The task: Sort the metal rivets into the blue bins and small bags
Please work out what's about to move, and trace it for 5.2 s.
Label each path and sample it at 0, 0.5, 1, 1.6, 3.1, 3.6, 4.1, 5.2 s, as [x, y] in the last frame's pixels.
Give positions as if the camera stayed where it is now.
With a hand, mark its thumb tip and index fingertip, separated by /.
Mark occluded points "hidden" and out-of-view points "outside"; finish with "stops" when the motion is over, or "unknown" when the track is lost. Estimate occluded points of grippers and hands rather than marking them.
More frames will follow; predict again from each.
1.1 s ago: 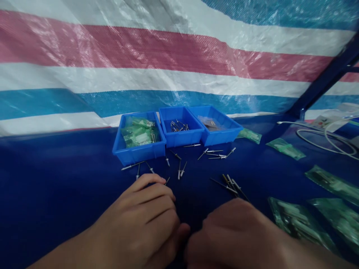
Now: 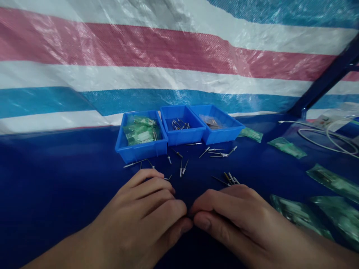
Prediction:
silver metal rivet: hidden [192, 203] [178, 121] hidden hidden hidden hidden hidden
silver metal rivet: [181, 169] [181, 169] [181, 169] hidden [194, 179] hidden hidden [180, 190]
left hand: [188, 208]/[181, 221] [179, 200]/[176, 210] [162, 197]/[172, 203] [157, 180]/[167, 182] [156, 172]/[164, 184] [162, 179]/[172, 188] [163, 185]/[175, 191] [169, 192]/[174, 197]
right hand: [195, 216]/[195, 234] [203, 203]/[214, 225] [181, 117]/[182, 119] [189, 176]/[176, 179] [201, 178]/[201, 185] [197, 183]/[202, 191] [198, 187]/[197, 195] [185, 191]/[190, 202]

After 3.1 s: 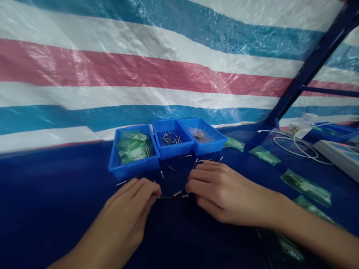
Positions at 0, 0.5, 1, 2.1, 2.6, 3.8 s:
silver metal rivet: [186, 196] hidden hidden [173, 208] stops
left hand: [151, 192]/[159, 202] [157, 198]/[166, 206] [157, 205]/[169, 210] [163, 211]/[168, 216] [162, 211]/[167, 218] [164, 207]/[163, 219]
right hand: [192, 194]/[193, 200] [189, 198]/[194, 206] [190, 203]/[189, 211] [178, 209]/[183, 219] [180, 215]/[182, 221] [177, 214]/[184, 220]

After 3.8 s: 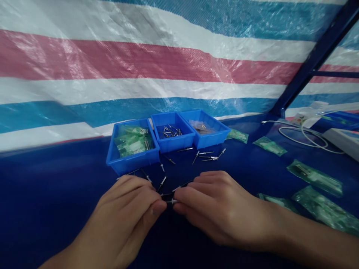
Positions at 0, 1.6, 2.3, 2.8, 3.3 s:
green plastic bag of rivets: [278, 203] [278, 203] [278, 203] [278, 203] [286, 214]
silver metal rivet: [171, 202] [180, 128] hidden hidden hidden
left hand: [162, 200]/[162, 211] [137, 161]/[134, 154] [152, 176]/[147, 163] [153, 174]/[149, 165] [155, 175]/[153, 167]
right hand: [176, 206]/[184, 212] [185, 127]/[184, 122] [202, 142]/[201, 142] [205, 141]/[199, 136] [300, 232]/[263, 191]

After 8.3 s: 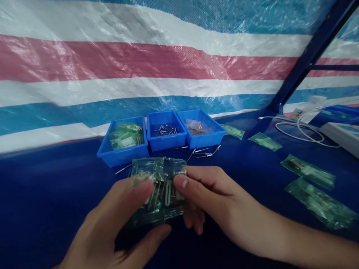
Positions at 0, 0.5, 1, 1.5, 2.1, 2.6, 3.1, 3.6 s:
green plastic bag of rivets: [158, 190] [108, 130] [120, 133] stops
green plastic bag of rivets: [233, 132] [233, 132] [233, 132] [233, 132] [225, 130] [232, 138] [237, 169] [156, 208]
left hand: [156, 222]/[153, 184] [101, 137]/[111, 133] [108, 148]/[114, 134] [89, 141]/[99, 131] [93, 143]/[102, 135] [92, 141]/[100, 136] [82, 176]/[101, 162] [142, 229]/[153, 203]
right hand: [169, 182]/[180, 216] [166, 202]/[195, 240] [165, 204]/[192, 228] [235, 110]/[228, 106] [217, 137]/[217, 134] [233, 140]/[224, 138] [216, 143]/[207, 155] unknown

